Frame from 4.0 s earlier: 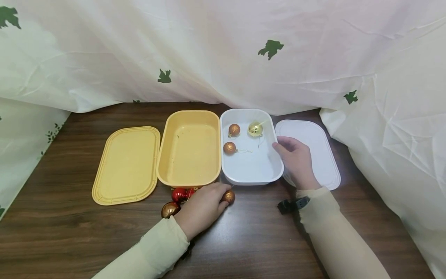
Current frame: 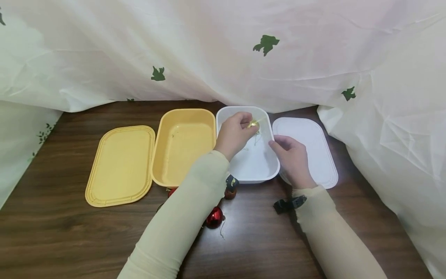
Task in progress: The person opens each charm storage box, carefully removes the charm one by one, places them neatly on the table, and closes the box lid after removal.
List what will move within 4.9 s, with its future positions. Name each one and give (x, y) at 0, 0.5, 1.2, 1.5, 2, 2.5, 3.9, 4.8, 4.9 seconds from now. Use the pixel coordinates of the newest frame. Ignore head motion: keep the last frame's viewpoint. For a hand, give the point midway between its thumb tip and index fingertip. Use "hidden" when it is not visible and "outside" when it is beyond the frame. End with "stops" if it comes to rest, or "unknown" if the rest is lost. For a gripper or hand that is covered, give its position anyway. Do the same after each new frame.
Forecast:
left hand: (258, 120) (261, 116) (260, 110) (258, 112) (256, 116) (255, 122) (259, 123) (253, 119) (252, 121)

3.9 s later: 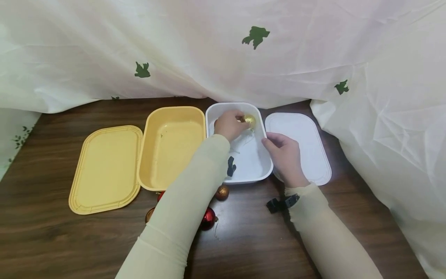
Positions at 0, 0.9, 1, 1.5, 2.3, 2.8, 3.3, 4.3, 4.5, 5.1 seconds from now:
shiny gold ball ornament: (249, 122) (243, 119) (241, 121) (237, 159) (225, 206) (224, 210) stops
left hand: (251, 120) (244, 117) (243, 120) (238, 160) (229, 208) (227, 212) (226, 214) (226, 212) (226, 210) (229, 168)

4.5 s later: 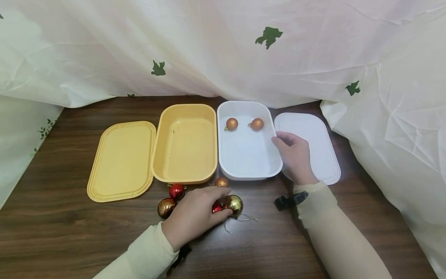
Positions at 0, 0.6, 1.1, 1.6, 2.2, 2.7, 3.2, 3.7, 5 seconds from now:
left hand: (235, 203) (239, 163) (249, 126) (252, 112) (255, 104) (251, 105) (243, 109) (244, 110) (251, 119)

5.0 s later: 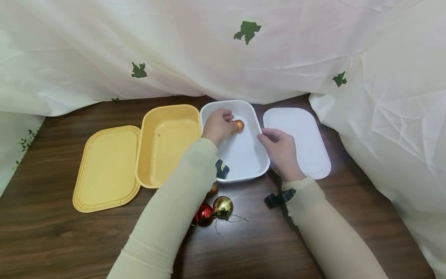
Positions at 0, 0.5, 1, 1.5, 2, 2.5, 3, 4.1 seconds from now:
small orange glitter ball ornament: hidden (239, 122) (244, 130) (234, 157) (240, 183) (241, 194) (243, 197) (238, 196)
left hand: (238, 117) (245, 112) (252, 121) (243, 151) (248, 182) (250, 196) (254, 199) (249, 195)

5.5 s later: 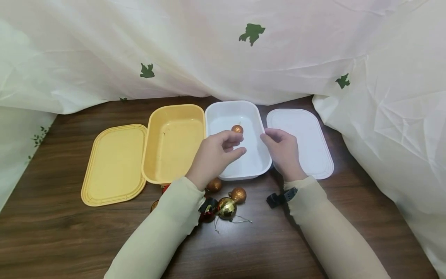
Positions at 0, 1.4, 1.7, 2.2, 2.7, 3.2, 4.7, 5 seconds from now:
small orange glitter ball ornament: (237, 130) (237, 130) (237, 130) (237, 130) (238, 132) (239, 131) (234, 151) (218, 167)
left hand: (248, 145) (246, 107) (244, 111) (243, 118) (244, 127) (244, 127) (239, 150) (221, 168)

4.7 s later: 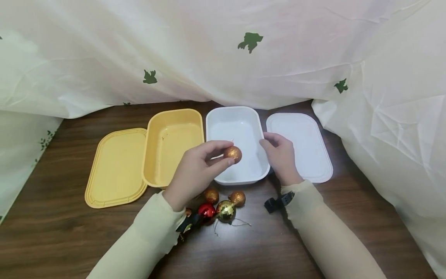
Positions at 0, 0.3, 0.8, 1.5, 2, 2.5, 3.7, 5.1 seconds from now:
small orange glitter ball ornament: (233, 154) (217, 170) (198, 189) (196, 197) stops
left hand: (237, 153) (221, 171) (201, 191) (199, 198) (201, 198) (200, 197) (107, 160) (82, 191)
right hand: (266, 136) (267, 136) (267, 136) (267, 136) (266, 136) (266, 136) (273, 129) (222, 156)

